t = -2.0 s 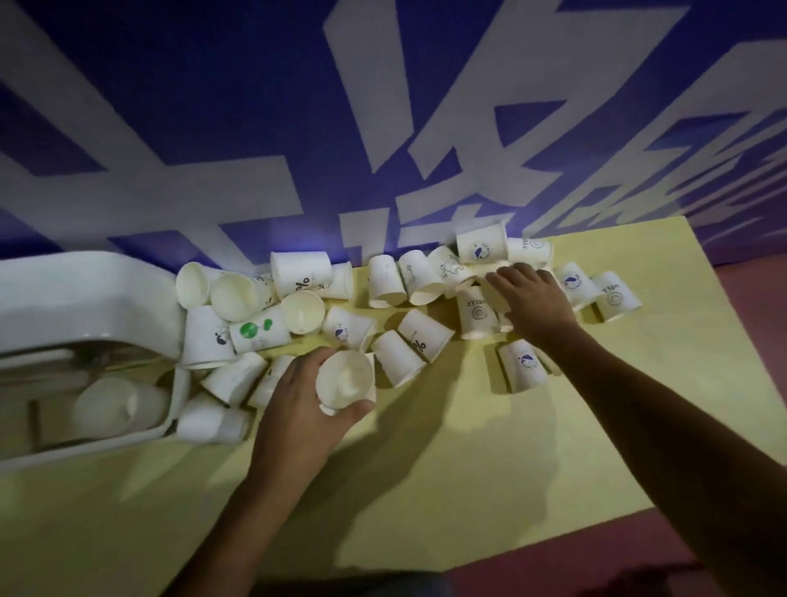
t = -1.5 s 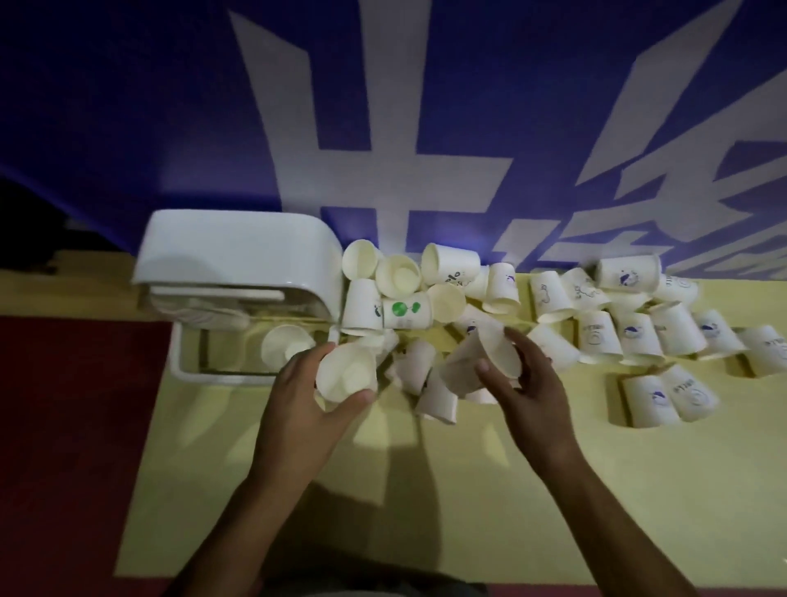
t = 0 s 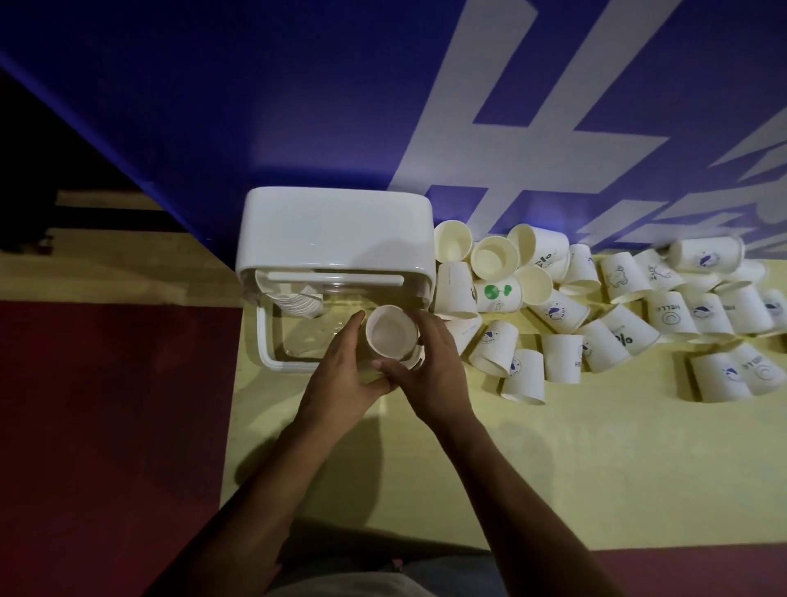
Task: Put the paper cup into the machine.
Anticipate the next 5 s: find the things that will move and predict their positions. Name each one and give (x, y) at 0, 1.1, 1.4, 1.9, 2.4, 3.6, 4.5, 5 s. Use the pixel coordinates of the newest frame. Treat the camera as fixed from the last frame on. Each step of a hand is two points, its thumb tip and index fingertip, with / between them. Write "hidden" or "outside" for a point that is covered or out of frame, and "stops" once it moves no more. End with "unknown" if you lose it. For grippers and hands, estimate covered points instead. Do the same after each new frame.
stack of white paper cups: (391, 351) (385, 296) stops
paper cup with HELLO smiley: (562, 358) (562, 358) (562, 358) (562, 358) (563, 351) (460, 402) (325, 332) hidden
white printed paper cup: (601, 346) (601, 346) (601, 346) (601, 346) (601, 346) (619, 374) (331, 333) (321, 335)
left hand: (401, 378)/(360, 309) (377, 342)/(378, 303) (374, 336)/(370, 290) (425, 384)/(412, 339) (594, 365)/(552, 329) (509, 418)/(459, 381) (325, 357)/(312, 322) (321, 362)/(314, 324)
right hand: (373, 357)/(405, 312) (369, 297)/(380, 301) (371, 288)/(385, 272) (468, 388)/(469, 380) (631, 465)/(628, 454) (613, 376)/(639, 375) (307, 347)/(342, 310) (300, 355)/(331, 309)

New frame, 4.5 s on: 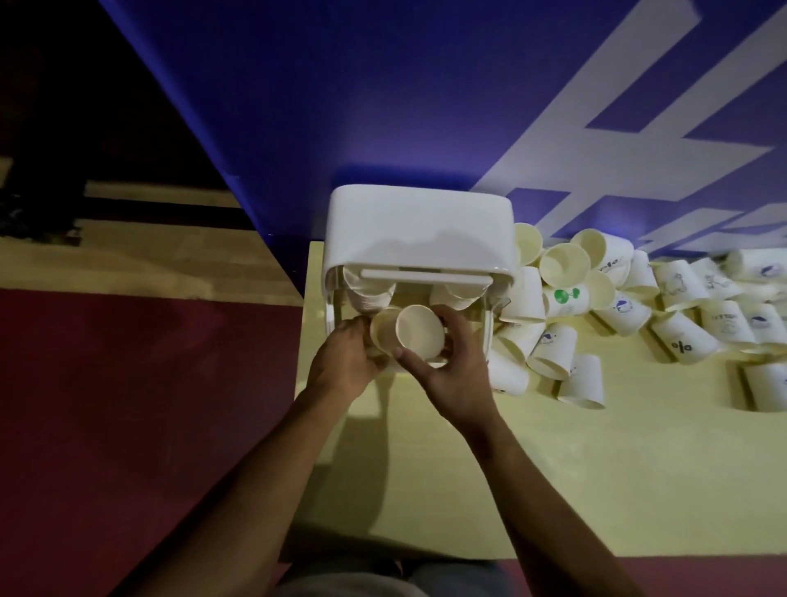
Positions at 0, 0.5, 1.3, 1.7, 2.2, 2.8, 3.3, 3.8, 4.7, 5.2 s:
white printed paper cup: (416, 332) (385, 334) (361, 335) (361, 335) (361, 335) (361, 335) (361, 335) hidden hidden hidden
paper cup with blue logo: (583, 382) (583, 382) (583, 382) (565, 374) (585, 393) (572, 412) (426, 363) (365, 333) hidden hidden
paper cup with percent sign: (685, 337) (685, 337) (685, 337) (685, 337) (685, 337) (695, 355) (558, 370) (458, 370) (373, 331) (368, 336)
left hand: (390, 356)/(375, 321) (388, 361)/(379, 323) (445, 381)/(438, 335) (604, 402)/(555, 374) (634, 423)/(597, 394) (631, 422)/(598, 387) (477, 388)/(434, 340) (383, 355)/(357, 310) (383, 371)/(361, 313) (375, 375)/(362, 323)
right hand: (396, 345)/(429, 310) (370, 353)/(396, 308) (466, 385)/(476, 365) (619, 489)/(620, 474) (709, 426)/(725, 407) (686, 376)/(712, 363) (552, 391)/(589, 353) (448, 392)/(491, 357) (344, 350)/(376, 305) (346, 358)/(374, 313)

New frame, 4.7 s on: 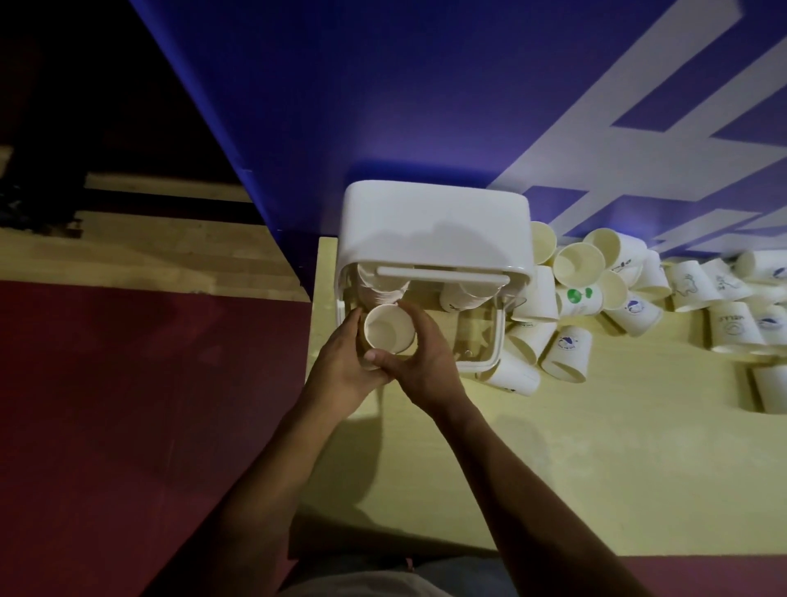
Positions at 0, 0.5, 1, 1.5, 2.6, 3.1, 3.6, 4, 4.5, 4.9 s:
paper cup with percent sign: (389, 330) (383, 335) (371, 334) (371, 334) (371, 334) hidden hidden hidden hidden hidden
paper cup with black mark: (539, 295) (539, 295) (539, 295) (535, 293) (537, 358) (388, 334) (378, 337) hidden hidden hidden
paper cup with blue logo: (636, 313) (636, 313) (636, 313) (636, 313) (669, 350) (524, 355) (422, 332) (382, 333) (375, 336) (382, 333)
left hand: (401, 371)/(377, 312) (391, 375)/(378, 322) (528, 393)/(519, 353) (569, 316)/(513, 314) (569, 368)/(513, 337) (415, 355)/(372, 311) (412, 358)/(375, 313) (399, 375)/(370, 313) (397, 379)/(358, 320) (585, 346)/(566, 289)
right hand: (362, 350)/(393, 304) (363, 357)/(390, 312) (507, 403)/(499, 393) (678, 451)/(675, 455) (664, 361)/(694, 328) (525, 371)/(559, 332) (399, 356)/(441, 305) (364, 354)/(391, 312) (380, 353)/(407, 313) (572, 398)/(562, 391)

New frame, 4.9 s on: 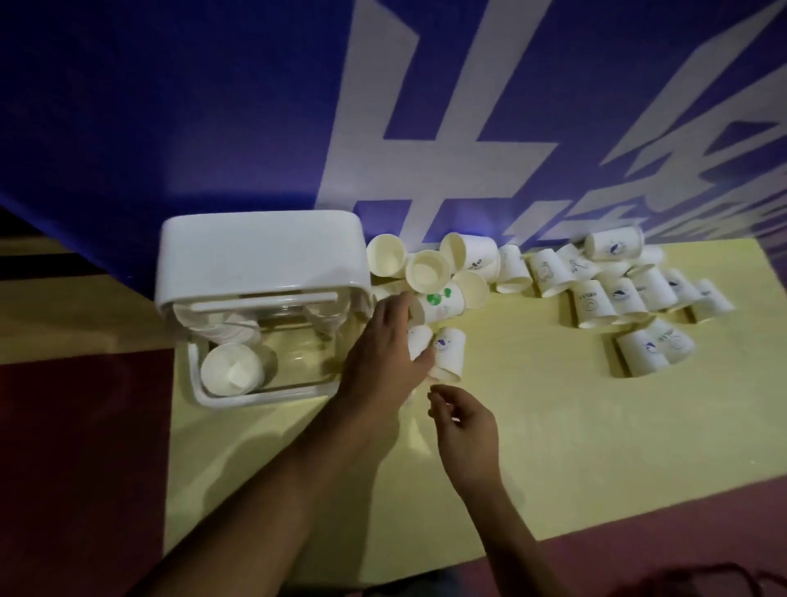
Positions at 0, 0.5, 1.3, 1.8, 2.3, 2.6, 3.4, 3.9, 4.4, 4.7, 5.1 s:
white paper cup: (428, 271) (438, 266) (445, 345) (327, 380) (232, 359) (246, 362) hidden hidden hidden hidden hidden
paper cup with percent sign: (470, 254) (470, 254) (470, 250) (410, 342) (311, 365) (295, 355) (239, 365) (233, 366) stops
paper cup with green globe print: (438, 303) (438, 303) (438, 303) (438, 303) (438, 303) (438, 303) (438, 303) (438, 303) (444, 300) (447, 299) (475, 330)
left hand: (433, 346)/(408, 293) (454, 285)/(430, 244) (484, 357)/(433, 319) (362, 397)/(308, 352) (256, 378)/(213, 335) (269, 380)/(226, 344) (263, 414)/(221, 348) (251, 406)/(207, 358) (469, 323)/(459, 276) (459, 306)/(452, 279) (505, 351)/(466, 311)
right hand: (437, 398)/(427, 392) (554, 374)/(552, 370) (466, 274)/(473, 230) (415, 358)/(434, 306) (297, 390)/(342, 345) (277, 374)/(325, 322) (214, 388)/(250, 341) (260, 385)/(298, 348) (480, 415)/(478, 402) (543, 386)/(539, 378) (475, 306)/(492, 265)

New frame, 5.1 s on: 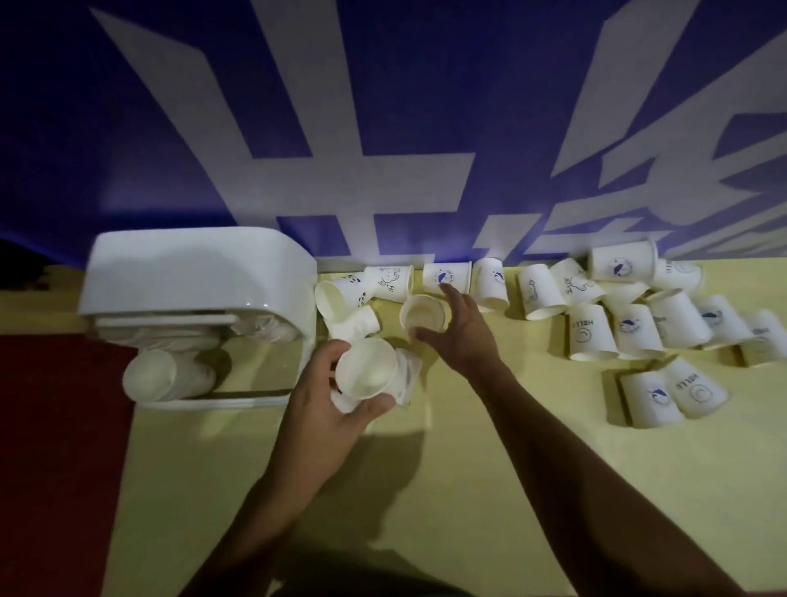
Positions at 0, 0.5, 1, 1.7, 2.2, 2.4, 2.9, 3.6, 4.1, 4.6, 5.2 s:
paper cup with green globe print: (368, 370) (300, 398) (83, 394) (122, 387) hidden hidden hidden hidden hidden hidden hidden
paper cup with black mark: (424, 316) (420, 315) (251, 381) (98, 388) (148, 381) stops
paper cup with blue logo: (406, 375) (406, 375) (406, 375) (406, 375) (406, 375) (406, 375) (406, 375) (446, 383) (417, 380) (349, 388) (129, 408)
paper cup with blue logo: (489, 284) (489, 284) (489, 284) (489, 284) (489, 284) (489, 284) (489, 284) (489, 284) (484, 283) (451, 333) (238, 401)
left hand: (391, 399)/(353, 349) (314, 424)/(283, 369) (107, 418)/(61, 373) (144, 414)/(121, 354) (159, 434)/(126, 363) (156, 430)/(120, 364) (310, 426)/(306, 377) (438, 406)/(431, 364) (446, 394)/(408, 351) (379, 410)/(342, 361) (136, 434)/(101, 381)
right hand: (412, 332)/(444, 285) (398, 340)/(431, 294) (227, 400)/(270, 362) (63, 415)/(110, 363) (115, 405)/(166, 349) (115, 404)/(170, 346) (351, 434)/(335, 447) (524, 383)/(524, 381) (466, 292)/(496, 302) (434, 350)/(484, 325) (213, 420)/(269, 376)

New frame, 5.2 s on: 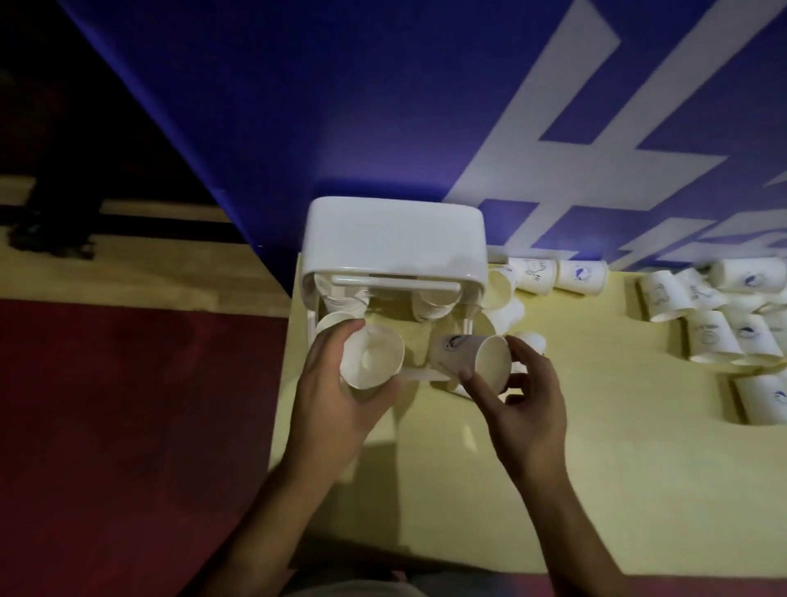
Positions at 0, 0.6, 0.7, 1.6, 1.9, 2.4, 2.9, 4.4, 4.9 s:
paper cup with blue logo: (371, 357) (344, 339) (344, 338) hidden hidden hidden hidden hidden hidden
paper cup with blue logo: (470, 359) (409, 349) (391, 339) (345, 339) (336, 336) (336, 336) (336, 336) hidden hidden
paper cup with blue logo: (531, 345) (531, 345) (531, 345) (531, 345) (531, 345) (531, 360) (563, 352) (325, 342) (343, 336)
paper cup with blue logo: (580, 277) (580, 277) (580, 277) (580, 277) (580, 277) (580, 277) (580, 277) (428, 355) (407, 336)
left hand: (401, 378)/(364, 327) (365, 355)/(331, 314) (365, 358)/(334, 312) (366, 388)/(319, 324) (369, 385)/(338, 337) (560, 388)/(516, 351) (588, 374)/(559, 336) (354, 365)/(310, 317) (365, 359)/(330, 311)
right hand: (464, 372)/(504, 338) (401, 364)/(446, 326) (380, 356)/(425, 314) (335, 361)/(360, 316) (387, 370)/(403, 339) (598, 438)/(592, 429) (627, 330)/(637, 308) (429, 374)/(463, 333) (401, 355)/(444, 315)

